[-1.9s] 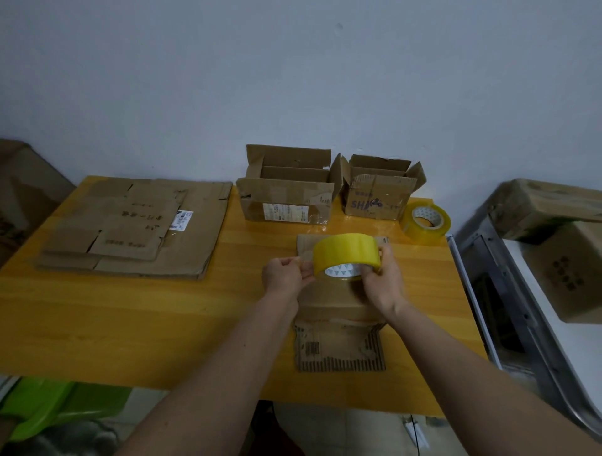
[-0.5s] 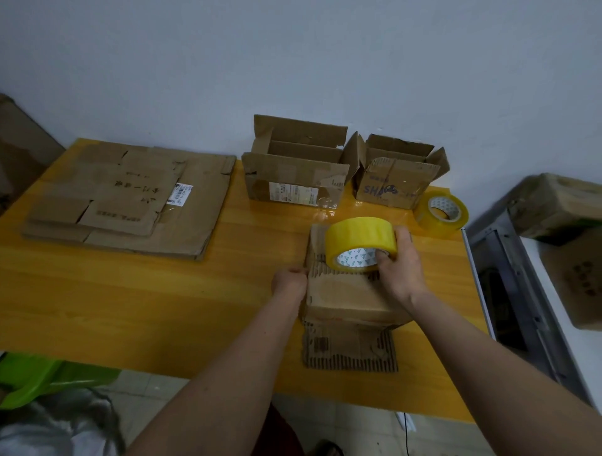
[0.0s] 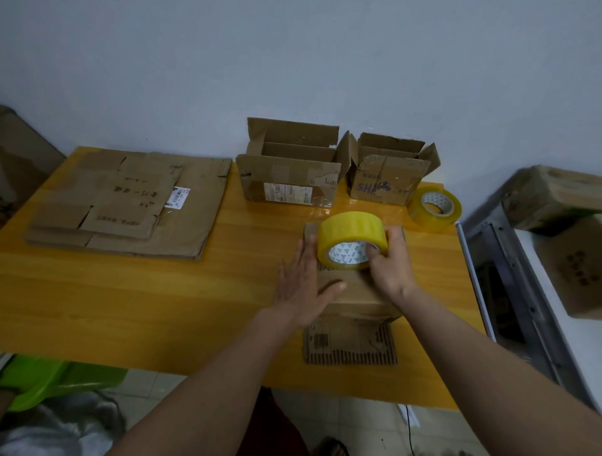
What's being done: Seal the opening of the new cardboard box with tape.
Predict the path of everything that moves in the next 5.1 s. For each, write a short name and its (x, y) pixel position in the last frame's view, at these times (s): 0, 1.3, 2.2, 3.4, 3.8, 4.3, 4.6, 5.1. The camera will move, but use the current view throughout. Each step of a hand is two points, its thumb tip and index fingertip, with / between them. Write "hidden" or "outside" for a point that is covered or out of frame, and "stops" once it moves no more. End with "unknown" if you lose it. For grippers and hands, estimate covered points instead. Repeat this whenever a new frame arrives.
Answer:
brown cardboard box with striped flap edges: (350, 284) (361, 277) (349, 275) (315, 252) (340, 246) (352, 239) (352, 240) (357, 240)
yellow tape roll: (352, 241) (413, 245) (433, 258) (374, 301) (352, 315) (351, 324) (354, 319) (355, 315)
small white box cutter: hidden (468, 288) (468, 288) (468, 288) (468, 288) (468, 288) (468, 288) (446, 292)
left hand: (345, 283)/(312, 236) (370, 301)/(328, 237) (366, 308)/(329, 228) (329, 301)/(345, 247) (310, 285)/(359, 254) (325, 276)/(366, 242) (375, 278)/(370, 241) (366, 265)/(357, 243)
right hand: (366, 242)/(372, 231) (425, 250)/(430, 237) (450, 265)/(450, 242) (389, 288)/(375, 290) (358, 317)/(367, 328) (351, 316)/(357, 325) (366, 319)/(358, 321) (410, 304)/(415, 282)

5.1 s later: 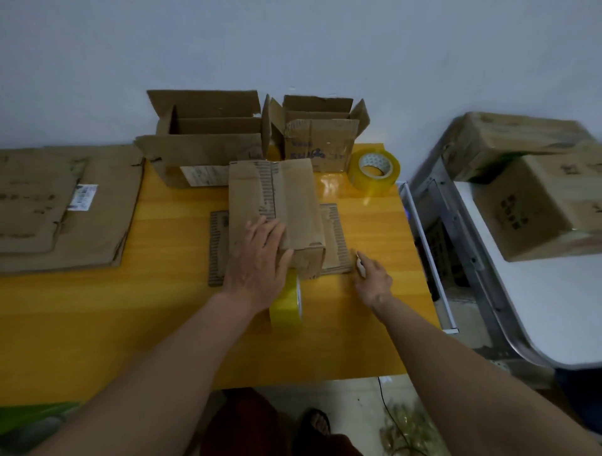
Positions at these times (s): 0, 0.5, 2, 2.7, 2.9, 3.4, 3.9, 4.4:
brown cardboard box with striped flap edges: (277, 219) (277, 220) (278, 204) stops
yellow tape roll: (286, 301) (286, 301) (290, 300) (289, 302) (288, 303) (287, 299) (285, 299) (271, 305)
small white box cutter: (360, 267) (351, 296) (282, 251) (278, 263) (282, 261) (334, 295) (338, 305) (338, 305)
left hand: (288, 245)/(281, 222) (273, 244)/(279, 221) (285, 276)/(275, 256) (283, 266)/(275, 251) (281, 266)/(272, 251) (280, 268)/(270, 250) (280, 267)/(272, 253) (270, 272)/(265, 255)
right hand: (353, 276)/(357, 251) (360, 300)/(352, 302) (296, 253)/(293, 251) (296, 268)/(290, 258) (304, 271)/(294, 258) (343, 290)/(349, 285) (298, 243)/(300, 218) (284, 237)/(273, 205)

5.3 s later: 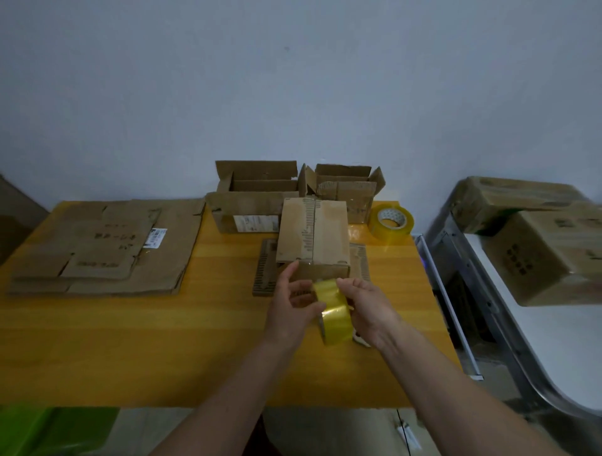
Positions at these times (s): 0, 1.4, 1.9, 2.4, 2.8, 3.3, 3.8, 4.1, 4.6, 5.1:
brown cardboard box with striped flap edges: (313, 240) (313, 240) (313, 240) (313, 240) (313, 240) (314, 242) (299, 271) (297, 274) (293, 276) (292, 274)
yellow tape roll: (333, 311) (342, 318) (334, 325) (378, 319) (410, 325) (409, 333) stops
left hand: (326, 304)/(300, 260) (329, 286)/(330, 291) (324, 288)/(324, 293) (363, 285)/(366, 289) (324, 308)/(333, 302) (277, 276)/(272, 241) (274, 317)/(281, 282) (282, 318)/(282, 283) (304, 320)/(271, 261) (301, 307)/(275, 263)
right hand: (334, 281)/(332, 287) (352, 271)/(355, 265) (334, 289)/(328, 285) (371, 300)/(391, 266) (418, 334)/(409, 304) (330, 273)/(336, 240) (298, 312)/(323, 268) (325, 310)/(323, 271) (339, 298)/(325, 276) (296, 284)/(294, 257)

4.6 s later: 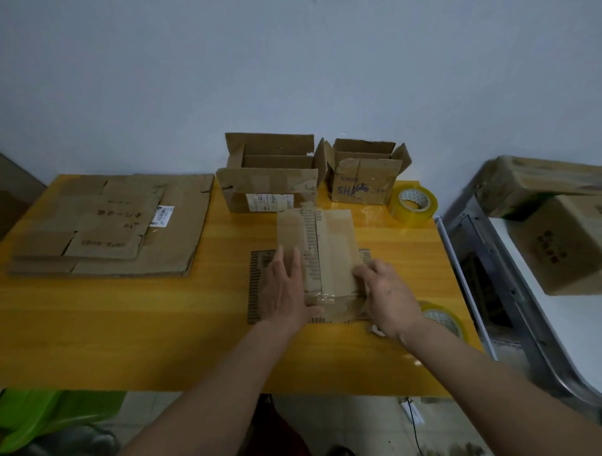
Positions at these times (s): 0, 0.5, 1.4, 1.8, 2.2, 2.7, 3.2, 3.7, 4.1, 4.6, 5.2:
yellow tape roll: (438, 326) (438, 326) (438, 326) (438, 326) (438, 326) (438, 326) (438, 332) (434, 324) (427, 288) (422, 289) (422, 282)
left hand: (327, 309)/(293, 245) (329, 296)/(298, 248) (307, 313)/(326, 284) (306, 313)/(329, 279) (319, 301)/(304, 264) (328, 291)/(317, 248) (397, 313)/(390, 305) (402, 318)/(394, 297) (410, 286)/(402, 252) (403, 286)/(396, 279) (378, 270)/(378, 277)
right hand: (369, 287)/(352, 264) (322, 271)/(317, 242) (311, 232)/(309, 209) (300, 205)/(308, 221) (301, 208)/(316, 219) (331, 283)/(324, 254) (433, 334)/(431, 316) (448, 341)/(434, 323) (446, 298)/(444, 296) (438, 291)/(433, 291) (421, 306)/(442, 243)

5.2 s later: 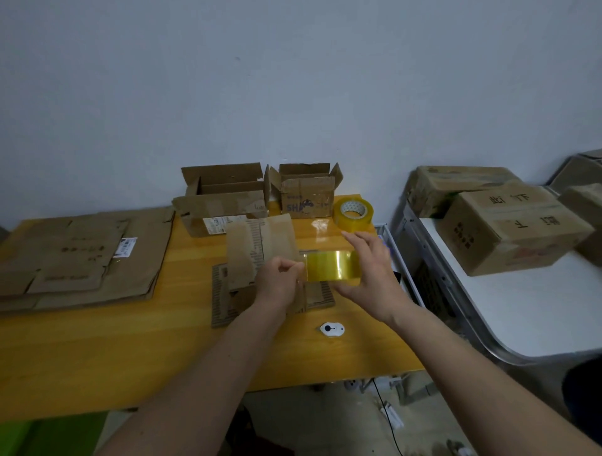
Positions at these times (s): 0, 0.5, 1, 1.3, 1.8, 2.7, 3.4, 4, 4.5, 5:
yellow tape roll: (333, 265) (333, 263) (331, 280) (310, 280) (305, 285) (332, 273) (327, 266) (324, 267) stops
left hand: (299, 261)/(300, 267) (289, 272)/(291, 276) (266, 284)/(262, 294) (240, 285)/(235, 294) (248, 308)/(228, 302) (222, 292)/(220, 299) (219, 285)/(222, 293) (219, 285)/(220, 292) (229, 283)/(232, 289) (239, 280)/(241, 292)
right hand: (332, 284)/(341, 232) (342, 267)/(341, 246) (350, 278)/(344, 268) (319, 285)/(327, 273) (317, 290)/(318, 265) (357, 274)/(351, 259) (355, 268)/(346, 250) (351, 270)/(345, 253) (354, 271)/(348, 257) (351, 278)/(345, 266)

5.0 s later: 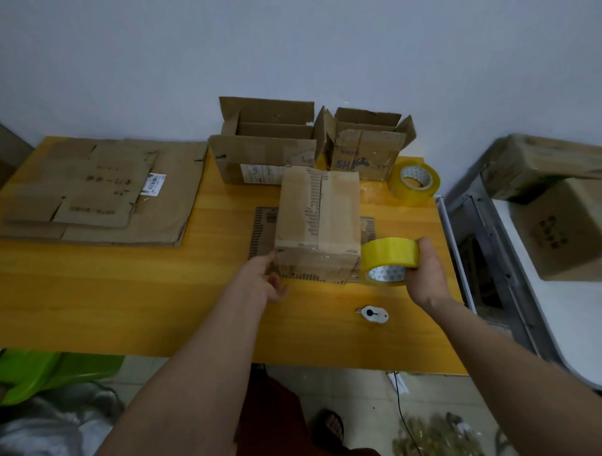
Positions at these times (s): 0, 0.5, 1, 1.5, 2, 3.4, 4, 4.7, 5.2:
brown cardboard box with striped flap edges: (318, 222) (294, 215) (303, 217) (308, 216) (324, 218) (361, 221) stops
yellow tape roll: (389, 260) (334, 282) (336, 305) (335, 303) (335, 303) (318, 303) (321, 307) (322, 308) (308, 317)
small white box cutter: (373, 314) (373, 314) (373, 313) (372, 313) (389, 290) (333, 257) (330, 256) (337, 247) (333, 232)
left hand: (282, 249)/(282, 261) (304, 243)/(301, 231) (318, 262)/(307, 229) (320, 264)/(307, 227) (326, 271)/(315, 239) (324, 269)/(320, 259) (328, 275)/(318, 261) (330, 274)/(299, 255) (313, 285)/(294, 262)
right hand: (415, 269)/(411, 253) (330, 305)/(336, 274) (333, 327)/(335, 300) (375, 312)/(377, 298) (390, 297)/(389, 289) (333, 262)/(334, 254) (334, 258)/(333, 251) (340, 251)/(344, 248) (332, 236)/(339, 241)

